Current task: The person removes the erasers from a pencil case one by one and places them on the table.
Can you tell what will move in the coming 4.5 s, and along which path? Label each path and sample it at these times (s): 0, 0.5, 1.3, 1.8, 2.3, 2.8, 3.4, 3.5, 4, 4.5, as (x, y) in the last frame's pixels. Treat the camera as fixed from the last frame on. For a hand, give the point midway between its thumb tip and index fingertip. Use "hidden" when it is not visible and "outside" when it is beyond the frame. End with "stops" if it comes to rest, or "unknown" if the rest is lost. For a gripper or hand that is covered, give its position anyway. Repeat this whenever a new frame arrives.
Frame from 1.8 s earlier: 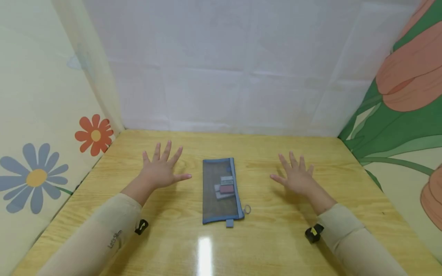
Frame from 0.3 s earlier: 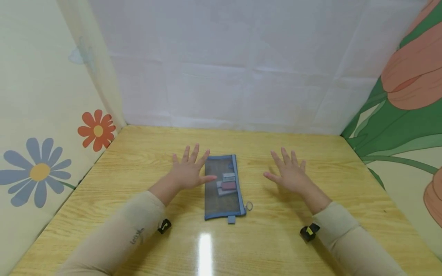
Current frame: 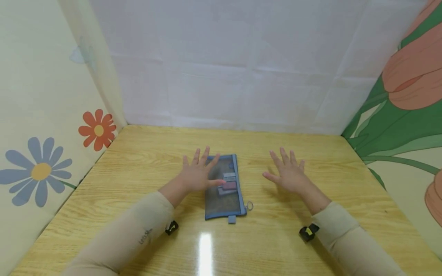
left hand: (215, 167) (225, 173) (231, 185) unknown

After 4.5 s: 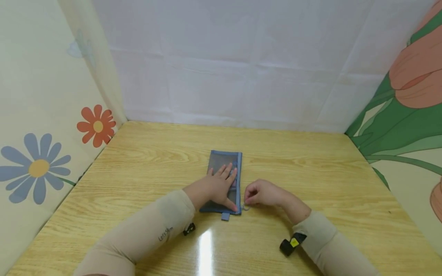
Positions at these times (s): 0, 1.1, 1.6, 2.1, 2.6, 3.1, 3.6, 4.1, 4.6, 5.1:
right hand: (238, 203) (237, 196) (237, 191) (238, 185) (239, 178) (239, 172) (240, 167) (240, 162) (241, 157) (241, 153)

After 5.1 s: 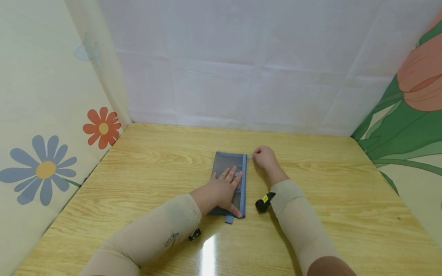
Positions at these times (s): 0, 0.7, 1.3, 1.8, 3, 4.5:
right hand: (246, 155) (247, 158) (254, 161) (256, 167) (255, 168) (253, 171)

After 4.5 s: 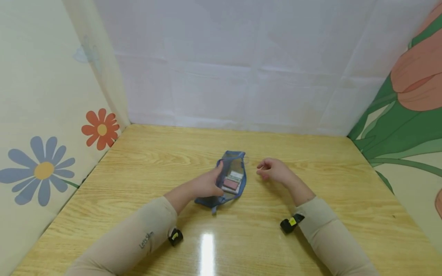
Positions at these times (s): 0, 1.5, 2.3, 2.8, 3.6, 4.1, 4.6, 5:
small white eraser: (237, 175) (237, 175) (237, 175) (237, 174) (238, 173) (239, 171) (247, 165) (258, 159)
right hand: (250, 171) (239, 176) (235, 176) (234, 177) (235, 176) (237, 174) (245, 168) (255, 161)

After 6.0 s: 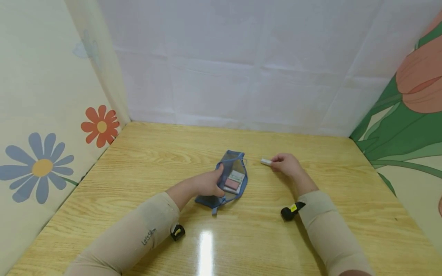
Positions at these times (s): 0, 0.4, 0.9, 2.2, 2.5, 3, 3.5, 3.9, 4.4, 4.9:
right hand: (264, 163) (264, 164) (264, 164) (245, 163) (238, 171) (233, 177) stops

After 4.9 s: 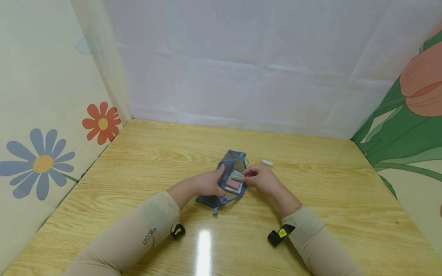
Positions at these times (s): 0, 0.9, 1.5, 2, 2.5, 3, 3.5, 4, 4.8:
pale green patterned eraser: (238, 177) (256, 162) (265, 162) (266, 165) stops
right hand: (235, 178) (254, 163) (262, 164) (263, 166) (263, 168) (265, 167) (257, 161) (244, 166) (230, 182)

